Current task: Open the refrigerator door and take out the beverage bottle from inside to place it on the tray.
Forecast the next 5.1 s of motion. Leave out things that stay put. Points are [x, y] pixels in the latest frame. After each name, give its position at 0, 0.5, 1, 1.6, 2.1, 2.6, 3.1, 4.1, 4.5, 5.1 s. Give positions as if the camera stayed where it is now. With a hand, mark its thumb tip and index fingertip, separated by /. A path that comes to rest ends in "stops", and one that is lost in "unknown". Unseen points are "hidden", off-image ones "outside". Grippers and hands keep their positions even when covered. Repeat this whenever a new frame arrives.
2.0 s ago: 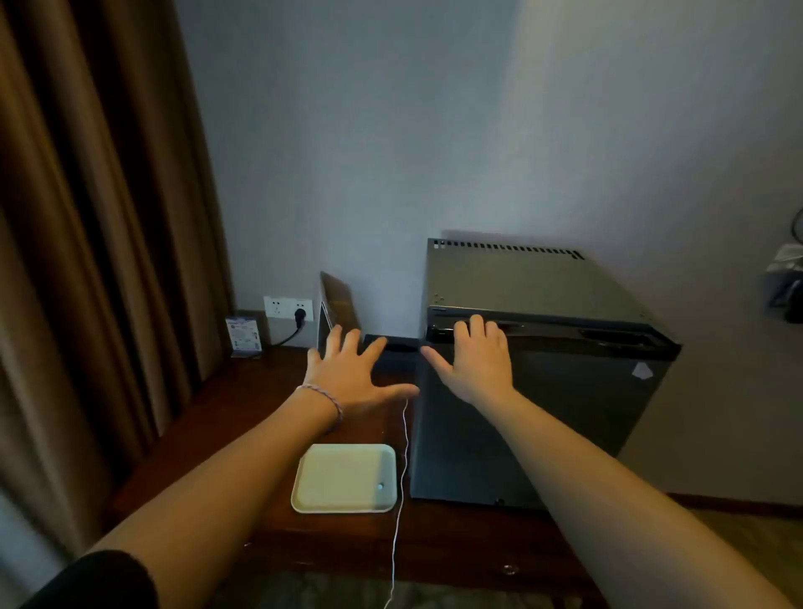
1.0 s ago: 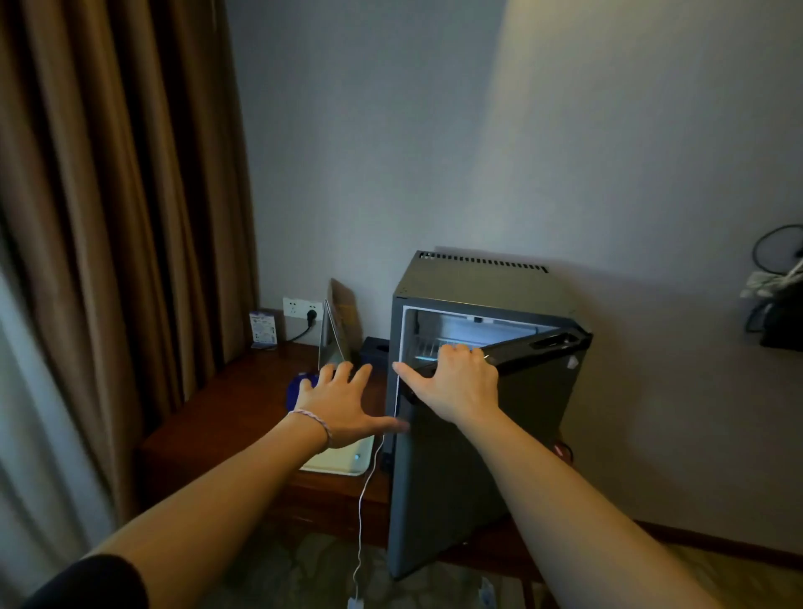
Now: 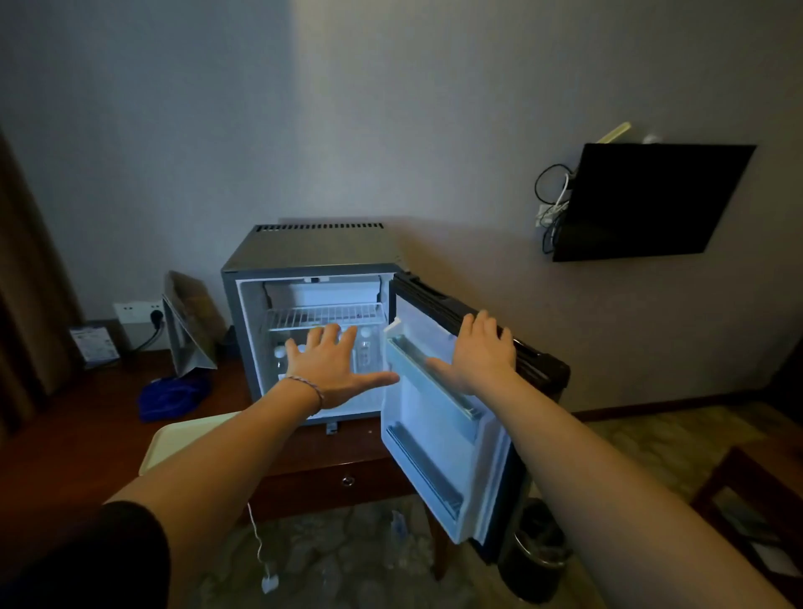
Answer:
mini fridge door: [462, 421] [496, 398] [432, 355] stops
small white-label bottle: [281, 362] [281, 362] [281, 362] [281, 362] [284, 369] [288, 376] [290, 379] [158, 421] [145, 421] [162, 416]
small white-label bottle: hidden hidden [305, 368] [305, 368] [305, 368] [307, 373] [316, 378] [205, 411] [182, 409] [186, 407]
left hand: [395, 375]/[355, 326] [337, 386]/[295, 342] [274, 379]/[249, 345] [294, 368]/[276, 344] [312, 358]/[287, 330] [295, 369]/[285, 346] [294, 360]/[291, 354] [158, 394]/[156, 386] [140, 393]/[139, 386] [157, 388]/[159, 383]
right hand: [428, 357]/[474, 312] [441, 326]/[489, 303] [304, 370]/[325, 342] [304, 368]/[319, 353] [307, 361]/[307, 344] [297, 362]/[301, 352] [303, 361]/[309, 361] [184, 393]/[192, 385] [157, 390]/[162, 383] [166, 388]/[172, 384]

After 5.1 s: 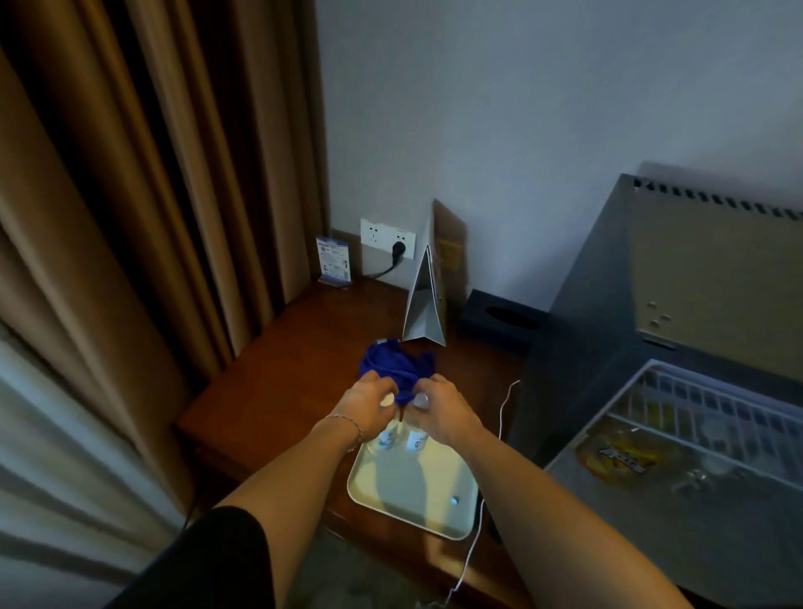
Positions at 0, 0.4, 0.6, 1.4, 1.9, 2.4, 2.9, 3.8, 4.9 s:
small white-label bottle: [388, 427] [384, 424] [383, 421] [381, 406] stops
yellow-capped soda bottle: [621, 452] [621, 452] [621, 452] [621, 452] [621, 452] [621, 452] [624, 458] [594, 555] [359, 474]
clear unlabelled bottle: [698, 480] [698, 480] [698, 480] [698, 480] [698, 480] [698, 480] [684, 495] [690, 557] [408, 482]
left hand: [396, 401]/[398, 390] [395, 398]/[397, 386] [396, 397]/[395, 376] [512, 501]/[497, 453] [711, 586]/[672, 509] [687, 487]/[656, 423] [672, 441]/[634, 408] [639, 524]/[631, 504] [373, 442]/[374, 434]
right hand: [407, 409]/[414, 401] [401, 407]/[410, 401] [404, 405]/[412, 391] [542, 526]/[556, 491] [764, 594]/[783, 558] [716, 495]/[737, 462] [688, 468]/[703, 449] [701, 532]/[712, 523] [406, 461]/[409, 436]

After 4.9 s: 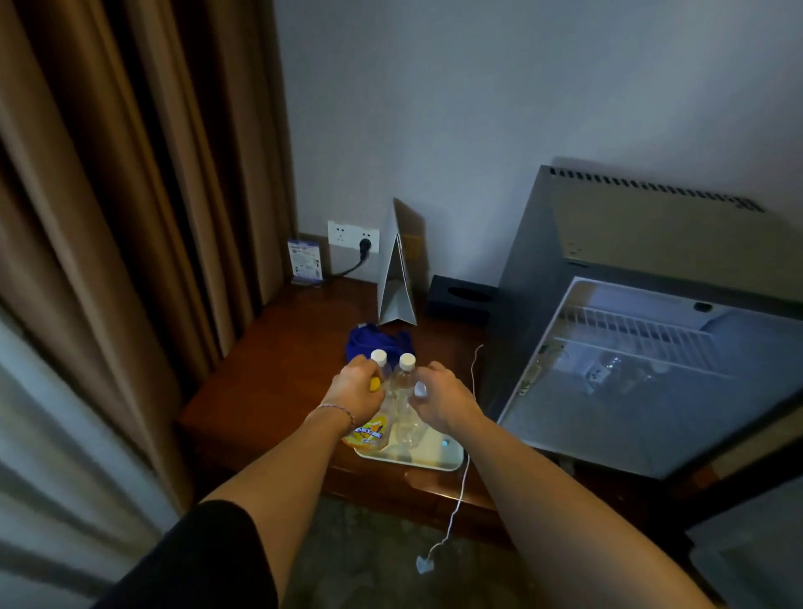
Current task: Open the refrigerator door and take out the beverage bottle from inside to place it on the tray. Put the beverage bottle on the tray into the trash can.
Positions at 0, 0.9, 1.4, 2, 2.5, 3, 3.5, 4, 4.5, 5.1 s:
yellow-capped soda bottle: [370, 421] [388, 426] stops
clear unlabelled bottle: [412, 418] [424, 427] [425, 427] [436, 418] stops
clear bottle with water: [605, 373] [605, 373] [605, 373] [605, 373] [605, 373] [605, 373] [603, 379] [597, 399] [574, 436] [410, 536]
clear white-capped bottle: [641, 378] [641, 378] [641, 378] [641, 378] [641, 378] [641, 378] [639, 383] [636, 409] [628, 440] [483, 528]
left hand: [381, 387]/[381, 381] [403, 394]/[398, 382] [431, 378]/[421, 363] [575, 425]/[553, 405] [643, 416]/[617, 382] [640, 384]/[625, 350] [632, 369]/[627, 347] [621, 380]/[626, 378] [608, 413]/[615, 408] [434, 491]/[439, 481]
right hand: [410, 397]/[408, 380] [419, 407]/[419, 393] [435, 413]/[440, 395] [607, 431]/[620, 414] [675, 414]/[690, 397] [651, 388]/[668, 374] [634, 374]/[647, 357] [642, 389]/[648, 385] [638, 414]/[646, 407] [473, 496]/[486, 492]

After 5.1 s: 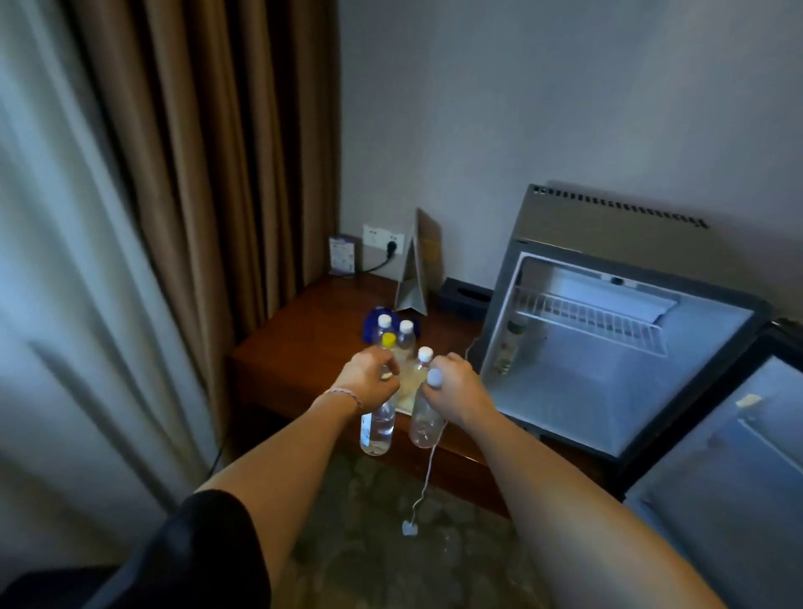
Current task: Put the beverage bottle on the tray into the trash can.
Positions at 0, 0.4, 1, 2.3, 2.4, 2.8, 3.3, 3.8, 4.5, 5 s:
clear bottle with water: [378, 421] [294, 366] [292, 335] [299, 318] stops
clear white-capped bottle: [427, 412] [325, 358] [314, 324] [330, 318] stops
left hand: [394, 380]/[398, 373] [301, 330]/[303, 322] [292, 305]/[295, 301] [319, 279]/[309, 260] [337, 281]/[329, 265] [432, 316]/[428, 303] [494, 352]/[477, 332] [478, 346]/[463, 321] [469, 347]/[456, 324] [480, 355]/[464, 332]
right hand: [420, 384]/[429, 382] [320, 334]/[325, 330] [311, 303]/[314, 299] [331, 281]/[342, 274] [344, 283]/[356, 278] [443, 335]/[456, 332] [526, 360]/[539, 351] [507, 342]/[524, 332] [501, 328]/[510, 320] [502, 339]/[504, 328]

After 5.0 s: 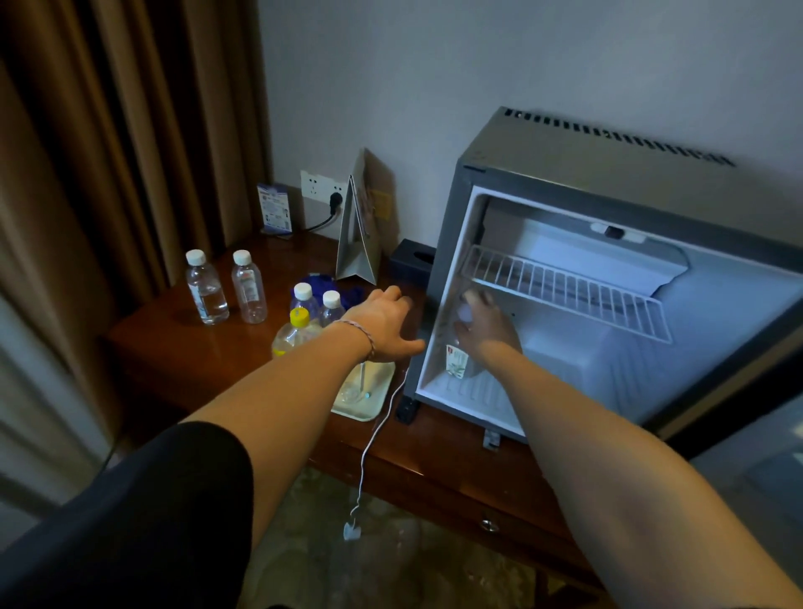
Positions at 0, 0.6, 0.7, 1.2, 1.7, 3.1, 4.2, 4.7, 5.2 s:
green-label tea bottle: [460, 345] [387, 384] [364, 386] [229, 326] [237, 314] [245, 314] stops
left hand: [424, 341]/[406, 308] [348, 354]/[321, 319] [324, 358]/[297, 324] [173, 308]/[153, 287] [189, 287]/[184, 264] [276, 220]/[266, 209] [271, 234]/[265, 230] [216, 235]/[208, 234] [229, 239]/[220, 239]
right hand: [459, 319]/[463, 303] [381, 354]/[385, 338] [358, 358]/[364, 340] [208, 293]/[217, 283] [217, 281]/[229, 271] [300, 244]/[313, 232] [282, 278]/[298, 263] [240, 263]/[234, 242] [249, 257]/[246, 251]

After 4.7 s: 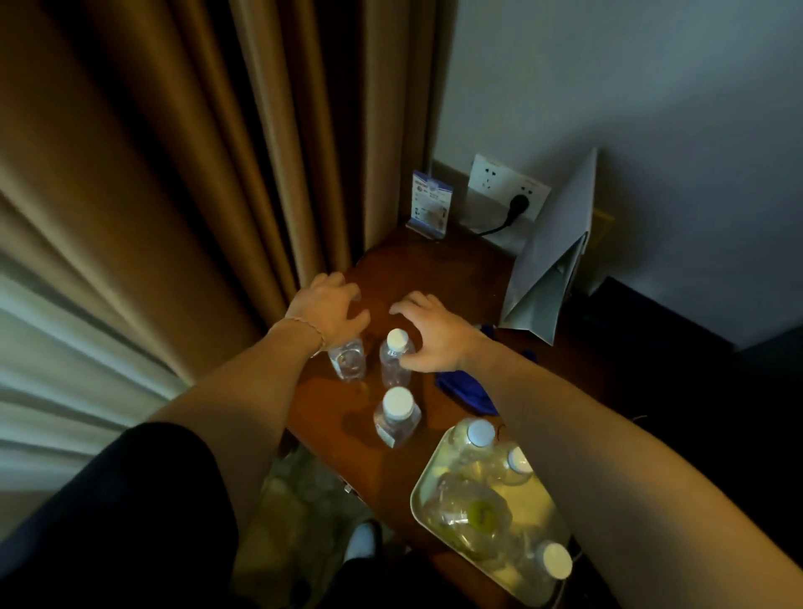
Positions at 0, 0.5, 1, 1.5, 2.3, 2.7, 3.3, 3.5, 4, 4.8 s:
clear white-capped bottle: [397, 359] [407, 354] [479, 398] outside hidden hidden hidden hidden outside outside
green-label tea bottle: [397, 419] [397, 419] [400, 429] [489, 499] hidden hidden hidden outside outside outside
left hand: [370, 308]/[358, 293] [392, 343]/[379, 330] [411, 429]/[411, 400] [564, 608]/[554, 512] unknown
right hand: [398, 357]/[391, 311] [410, 342]/[405, 324] [489, 399]/[490, 374] outside unknown

